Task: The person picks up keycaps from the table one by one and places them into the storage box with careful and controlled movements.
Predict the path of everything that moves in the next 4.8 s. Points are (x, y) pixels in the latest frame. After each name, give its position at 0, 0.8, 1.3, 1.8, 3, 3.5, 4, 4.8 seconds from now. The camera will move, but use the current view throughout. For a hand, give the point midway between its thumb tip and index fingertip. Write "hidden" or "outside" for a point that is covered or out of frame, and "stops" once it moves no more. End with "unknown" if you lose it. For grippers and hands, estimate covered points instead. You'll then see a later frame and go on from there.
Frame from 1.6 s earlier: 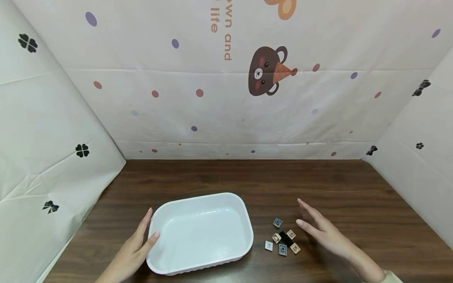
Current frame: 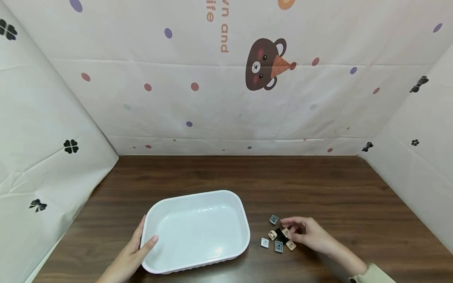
tan keycap: (286, 232) (287, 234) (287, 234) (284, 228) (232, 215) (215, 220) (210, 227) (207, 235)
right hand: (287, 232) (288, 236) (288, 236) (284, 229) (229, 218) (213, 223) (208, 231) (207, 239)

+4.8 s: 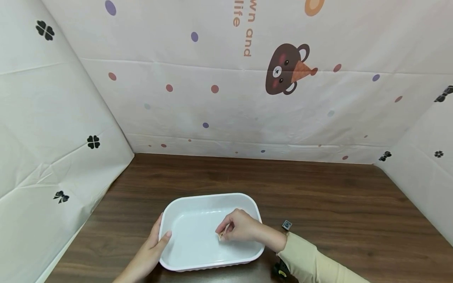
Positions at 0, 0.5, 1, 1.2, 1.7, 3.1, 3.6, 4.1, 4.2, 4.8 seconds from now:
right hand: (220, 240) (219, 240) (218, 233) (220, 232) (227, 225) (280, 212) (288, 214) (287, 219) (287, 220) (288, 223)

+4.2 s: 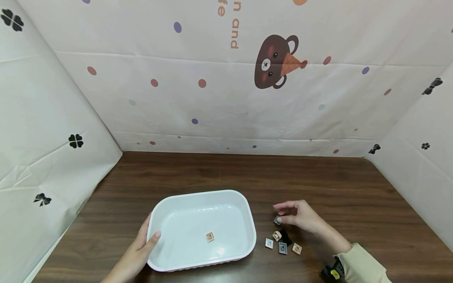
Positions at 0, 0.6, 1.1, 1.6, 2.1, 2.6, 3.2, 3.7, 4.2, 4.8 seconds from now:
dark gray keycap: (277, 220) (276, 221) (276, 221) (275, 222) (275, 221) (274, 218) (271, 215) (265, 214) (260, 214) (248, 215)
right hand: (278, 216) (279, 218) (278, 222) (276, 225) (276, 224) (275, 221) (272, 219) (267, 218) (260, 218) (249, 219)

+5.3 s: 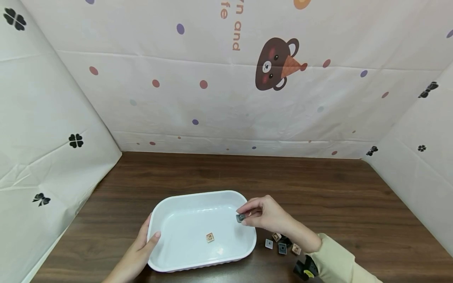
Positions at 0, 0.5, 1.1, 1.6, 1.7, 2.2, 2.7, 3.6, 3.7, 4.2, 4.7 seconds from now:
dark gray keycap: (241, 218) (233, 220) (225, 226) (219, 230) (219, 231) (216, 236) (215, 240) (214, 245) stops
right hand: (241, 221) (233, 224) (225, 231) (220, 234) (220, 235) (217, 240) (215, 245) (214, 239) (215, 238) (220, 230) (226, 223)

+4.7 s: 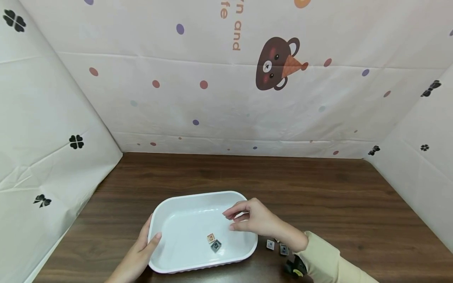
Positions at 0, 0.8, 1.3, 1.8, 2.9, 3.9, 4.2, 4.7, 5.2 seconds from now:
right hand: (227, 224) (241, 222) (254, 220) (264, 220) (276, 225) (275, 234) (275, 236) (276, 239) (276, 242)

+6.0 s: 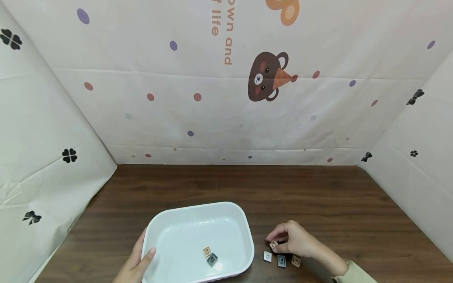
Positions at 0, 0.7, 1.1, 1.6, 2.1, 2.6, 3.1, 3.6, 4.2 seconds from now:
tan keycap: (274, 244) (273, 240) (272, 235) (269, 230) (265, 228) (255, 226) (246, 225) (238, 227) (230, 230)
right hand: (272, 249) (272, 242) (271, 237) (269, 232) (264, 229) (254, 227) (246, 227) (237, 229) (228, 232)

